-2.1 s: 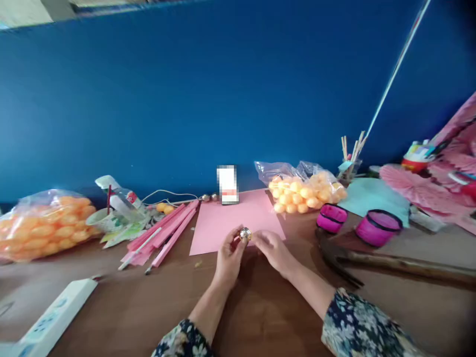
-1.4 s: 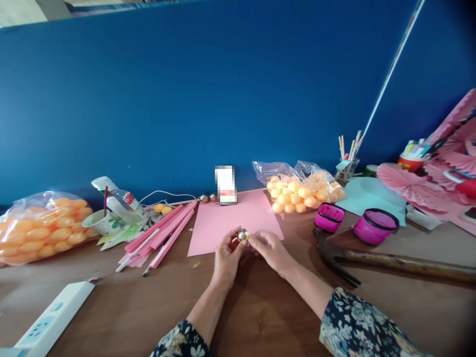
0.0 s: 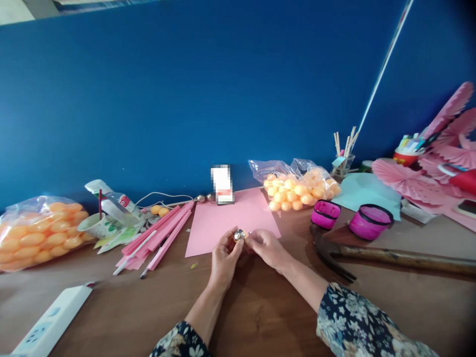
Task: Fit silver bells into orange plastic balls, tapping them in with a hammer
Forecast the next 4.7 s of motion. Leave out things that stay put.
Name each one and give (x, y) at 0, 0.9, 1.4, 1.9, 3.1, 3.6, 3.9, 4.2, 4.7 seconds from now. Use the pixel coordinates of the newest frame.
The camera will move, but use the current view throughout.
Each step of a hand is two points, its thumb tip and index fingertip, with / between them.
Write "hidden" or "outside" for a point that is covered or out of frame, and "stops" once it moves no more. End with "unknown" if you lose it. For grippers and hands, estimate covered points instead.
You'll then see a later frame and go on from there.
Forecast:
right hand: (246, 238)/(249, 245) (246, 243)/(246, 245) (245, 243)/(245, 232) (244, 242)/(242, 226) (245, 244)/(241, 229) (244, 243)/(240, 230) (246, 243)/(242, 231) (246, 244)/(242, 227) (245, 242)/(245, 232)

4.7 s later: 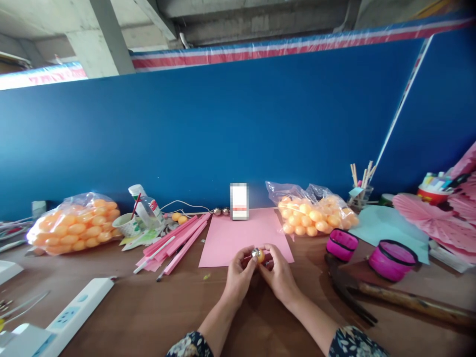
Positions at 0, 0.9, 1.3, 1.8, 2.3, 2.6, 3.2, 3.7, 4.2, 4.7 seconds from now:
wooden-handled claw hammer: (396, 298) (396, 298) (396, 298) (372, 317) (310, 347) (272, 341) (270, 332) (284, 322) (284, 326) (280, 328)
left hand: (258, 256)/(256, 246) (245, 249)/(246, 240) (249, 251)/(250, 243) (260, 261)/(252, 242) (264, 266)/(257, 247) (267, 269)/(263, 254) (265, 266)/(260, 252) (264, 263)/(256, 247) (266, 267)/(258, 252) (266, 269)/(260, 254)
right hand: (259, 260)/(259, 249) (273, 261)/(274, 242) (388, 300)/(374, 279) (401, 321)/(377, 299) (332, 334)/(327, 310) (297, 311)/(292, 296) (294, 306)/(288, 294) (305, 303)/(297, 290) (300, 304)/(292, 295) (296, 305)/(289, 298)

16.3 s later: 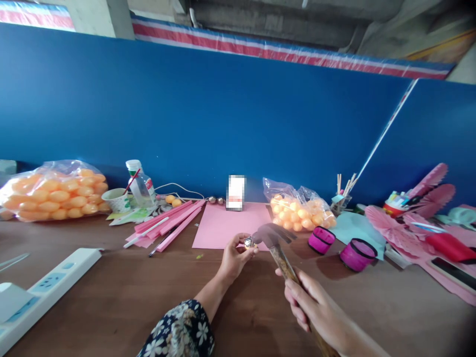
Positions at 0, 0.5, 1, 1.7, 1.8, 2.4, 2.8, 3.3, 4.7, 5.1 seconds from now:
wooden-handled claw hammer: (292, 280) (290, 282) (291, 281) (289, 283) (290, 285) (288, 284) (289, 286) (294, 283) (326, 278) (327, 274)
right hand: (286, 277)/(276, 273) (285, 279)/(275, 276) (285, 280)/(277, 276) (285, 282)/(277, 278) (285, 282)/(277, 278) (284, 282)/(276, 277) (286, 283)/(276, 279) (288, 282)/(279, 277) (325, 280)/(324, 278) (324, 274)/(323, 269)

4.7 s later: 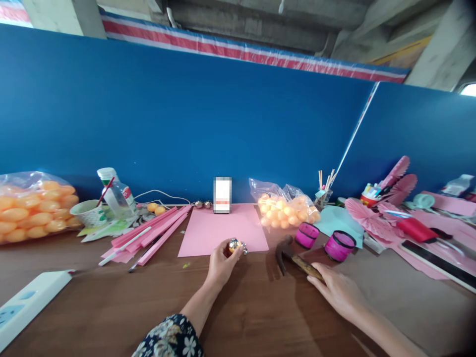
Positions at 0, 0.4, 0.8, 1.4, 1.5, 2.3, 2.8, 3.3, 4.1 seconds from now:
wooden-handled claw hammer: (312, 272) (313, 268) (317, 269) (330, 274) stops
left hand: (243, 246)/(239, 240) (242, 245)/(238, 240) (242, 244)/(237, 239) (238, 243)/(233, 235) (237, 243)/(231, 235) (240, 246)/(232, 232) (240, 245)/(233, 233) (239, 243)/(233, 237) (232, 239)/(231, 234)
right hand: (312, 274)/(311, 272) (311, 268)/(310, 263) (311, 268)/(311, 265) (260, 257)/(256, 250) (251, 255)/(248, 250) (251, 246)/(248, 248) (250, 238)/(248, 238) (250, 239)/(246, 238) (248, 240)/(246, 243)

